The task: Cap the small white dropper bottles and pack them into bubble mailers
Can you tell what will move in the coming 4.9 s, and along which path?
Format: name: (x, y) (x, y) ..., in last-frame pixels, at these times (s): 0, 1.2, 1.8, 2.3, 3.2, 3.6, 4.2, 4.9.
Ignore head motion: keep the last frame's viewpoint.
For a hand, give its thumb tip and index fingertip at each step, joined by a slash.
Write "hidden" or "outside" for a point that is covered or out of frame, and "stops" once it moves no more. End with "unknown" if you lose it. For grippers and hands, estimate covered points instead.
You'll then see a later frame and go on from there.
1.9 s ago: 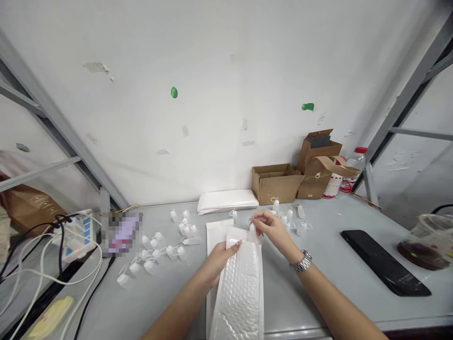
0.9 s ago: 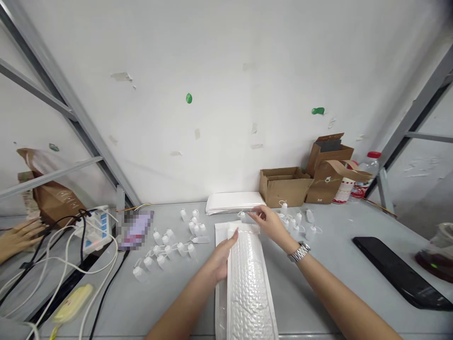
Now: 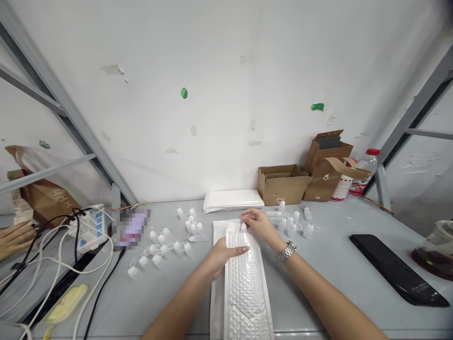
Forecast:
white bubble mailer: (247, 285) (252, 286) (252, 288) (253, 289) (227, 299) (262, 276) (268, 249) (271, 263)
white bubble mailer: (218, 285) (218, 285) (218, 285) (218, 285) (218, 285) (226, 264) (229, 273) (216, 275)
small white dropper bottle: hidden (249, 215) (239, 220) (234, 227) hidden hidden hidden hidden
bunch of small white dropper bottles: (167, 244) (167, 244) (167, 244) (167, 244) (167, 244) (167, 244) (167, 244) (166, 254)
left hand: (248, 248)/(248, 239) (246, 246)/(248, 241) (248, 250)/(250, 242) (247, 248)/(248, 238) (242, 240)/(242, 238) (234, 228)/(234, 226) (244, 271)/(248, 240) (182, 280)/(123, 277)
right hand: (241, 215)/(242, 220) (257, 204)/(254, 209) (241, 208)/(239, 213) (235, 222)/(238, 227) (256, 244)/(246, 241) (262, 219)/(259, 216) (256, 208)/(256, 207) (238, 212)/(238, 208)

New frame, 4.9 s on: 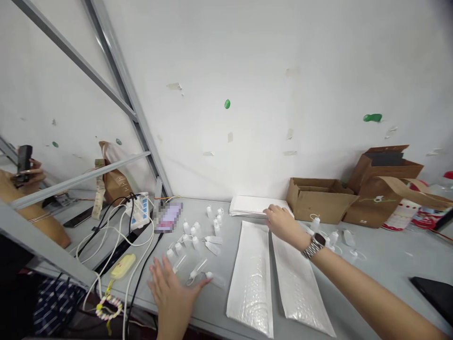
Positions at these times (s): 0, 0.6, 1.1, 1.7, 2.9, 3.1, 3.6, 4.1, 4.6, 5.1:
white bubble mailer: (258, 205) (254, 204) (256, 205) (272, 232) (267, 286) (265, 286) (258, 286) (260, 279) (258, 279) (262, 283)
bunch of small white dropper bottles: (196, 246) (210, 234) (216, 230) (215, 226) stops
small white dropper bottle: hidden hidden hidden hidden (285, 229) (281, 233) (273, 234) hidden hidden hidden
small white dropper bottle: hidden hidden hidden hidden hidden hidden hidden (326, 241) (308, 225) (282, 238)
left hand: (209, 273)/(165, 255) (218, 252)/(192, 224) (218, 248)/(195, 220) (244, 216)/(245, 210) (275, 254)/(274, 245) (273, 247)/(274, 244) (266, 234)/(269, 237) (263, 234)/(263, 236) (270, 243)/(270, 242) (277, 253)/(278, 251)
right hand: (266, 220)/(266, 216) (265, 212)/(273, 207) (269, 211)/(275, 210) (292, 237)/(303, 260) (298, 219)/(292, 220) (289, 222)/(286, 227) (278, 226)/(276, 234) (324, 222)/(329, 226) (317, 218)/(315, 224) (285, 227)/(285, 231)

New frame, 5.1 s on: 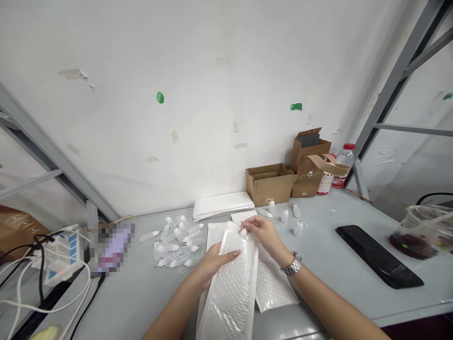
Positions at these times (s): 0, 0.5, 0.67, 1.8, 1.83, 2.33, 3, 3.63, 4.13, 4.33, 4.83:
white bubble mailer: (231, 286) (231, 282) (232, 283) (235, 291) (235, 291) (231, 284) (224, 294) (257, 292) stops
white bubble mailer: (223, 203) (223, 203) (223, 203) (223, 203) (223, 203) (223, 203) (223, 203) (226, 202) (228, 201) (195, 164) (217, 198)
small white dropper bottle: (285, 217) hidden hidden (236, 232) (235, 232) hidden hidden hidden hidden hidden hidden
small white dropper bottle: (271, 208) (271, 208) (271, 208) (271, 208) (271, 208) (271, 208) (271, 208) (273, 208) (270, 196) (267, 200) (253, 219)
left hand: (239, 251)/(241, 246) (227, 237)/(229, 236) (226, 235)/(226, 234) (241, 253)/(243, 249) (241, 253)/(243, 249) (229, 238)/(233, 234) (222, 233)/(224, 239) (224, 212)/(223, 202) (212, 202)/(217, 197) (194, 186)/(195, 179) (240, 220)/(234, 209)
right hand: (243, 221)/(244, 224) (268, 206)/(271, 202) (284, 207)/(288, 213) (237, 226)/(236, 238) (236, 228)/(236, 240) (240, 224)/(238, 228) (234, 236)/(227, 233) (270, 199)/(275, 203) (272, 189)/(271, 195) (270, 192)/(263, 198) (256, 209)/(252, 212)

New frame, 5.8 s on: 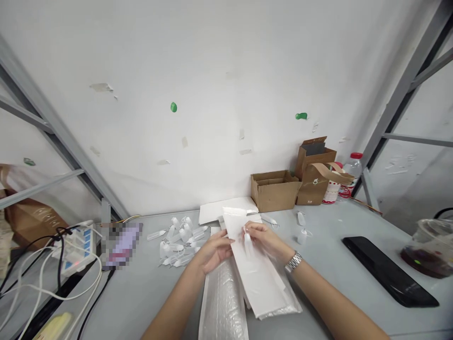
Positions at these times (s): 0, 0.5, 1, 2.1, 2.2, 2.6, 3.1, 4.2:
white bubble mailer: (255, 264) (230, 281) (237, 282) (229, 289) (227, 287) (226, 287) (239, 281) (233, 284)
small white dropper bottle: (248, 242) (241, 236) (250, 224) (249, 233) hidden hidden hidden hidden
small white dropper bottle: (302, 237) (302, 237) (302, 237) (302, 237) (302, 237) (302, 237) hidden (235, 227)
left hand: (236, 242)/(239, 231) (233, 238)/(237, 232) (238, 242)/(238, 237) (239, 238)/(241, 237) (237, 237)/(238, 235) (234, 236)/(235, 232) (227, 232)/(228, 229) (233, 232)/(237, 233)
right hand: (246, 229)/(247, 236) (248, 223)/(244, 228) (254, 216)/(253, 218) (249, 227)/(252, 229) (247, 230)/(250, 233) (243, 234)/(247, 244) (289, 221)/(295, 212) (235, 223)/(240, 230)

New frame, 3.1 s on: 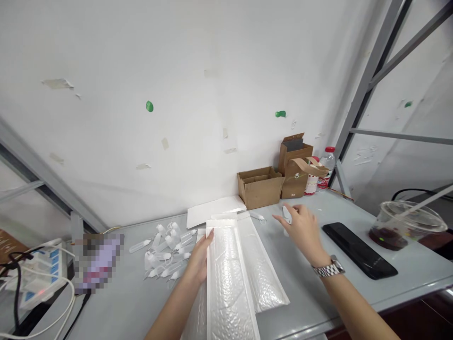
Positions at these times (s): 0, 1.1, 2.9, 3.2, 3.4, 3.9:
left hand: (216, 233)/(217, 230) (222, 233)/(226, 233) (235, 249)/(237, 244) (232, 245)/(233, 239) (219, 233)/(220, 230) (217, 230)/(217, 227)
right hand: (275, 215)/(280, 206) (223, 223)/(229, 230) unknown

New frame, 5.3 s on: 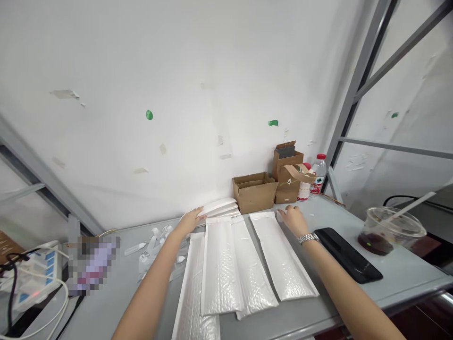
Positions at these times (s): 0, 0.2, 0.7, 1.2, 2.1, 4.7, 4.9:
white bubble mailer: (217, 206) (215, 205) (208, 223) (220, 251) (222, 279) hidden (213, 291)
small white dropper bottle: (280, 215) (277, 214) (256, 201) (241, 220) (238, 221) hidden hidden
small white dropper bottle: hidden hidden hidden hidden hidden (175, 231) (194, 222)
left hand: (204, 217)/(206, 209) (199, 210)/(202, 205) (209, 232)/(209, 222) (216, 236)/(218, 233) (228, 252)/(229, 247) unknown
right hand: (279, 211)/(283, 211) (277, 214)/(280, 213) (256, 201)/(256, 194) (242, 218)/(243, 208) (241, 218)/(242, 208) (178, 238)/(176, 229) (196, 228)/(194, 220)

